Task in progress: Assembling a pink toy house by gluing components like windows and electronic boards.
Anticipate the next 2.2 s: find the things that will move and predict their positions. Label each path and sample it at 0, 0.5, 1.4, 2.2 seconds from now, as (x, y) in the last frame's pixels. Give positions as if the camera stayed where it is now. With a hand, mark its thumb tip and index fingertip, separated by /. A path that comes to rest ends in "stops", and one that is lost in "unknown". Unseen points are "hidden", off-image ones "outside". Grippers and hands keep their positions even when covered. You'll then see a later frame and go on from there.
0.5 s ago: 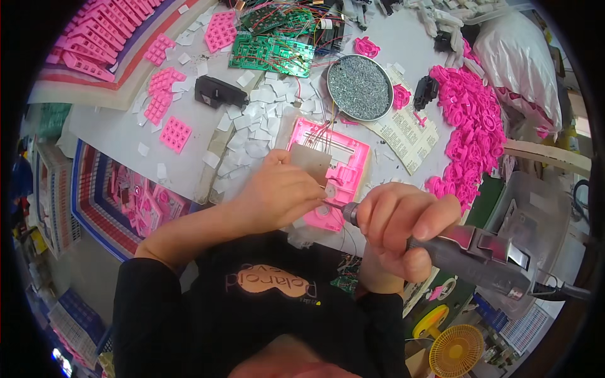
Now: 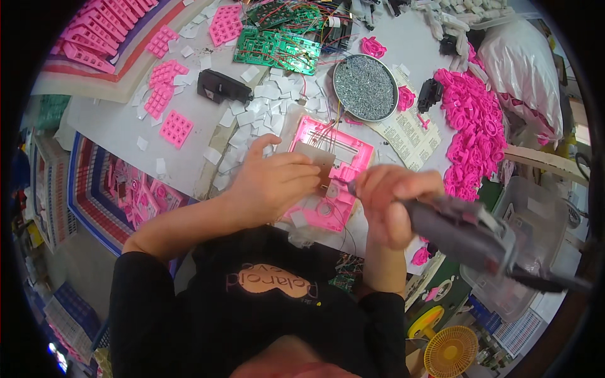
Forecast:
gray electric screwdriver: (454, 230) (415, 199) (430, 214) (426, 234)
left hand: (305, 189)/(311, 184) (305, 189)/(307, 183) (353, 85)/(350, 81) (302, 178)/(300, 171)
right hand: (387, 211)/(400, 186) (338, 173)/(355, 161) (354, 210)/(370, 185) (346, 232)/(357, 199)

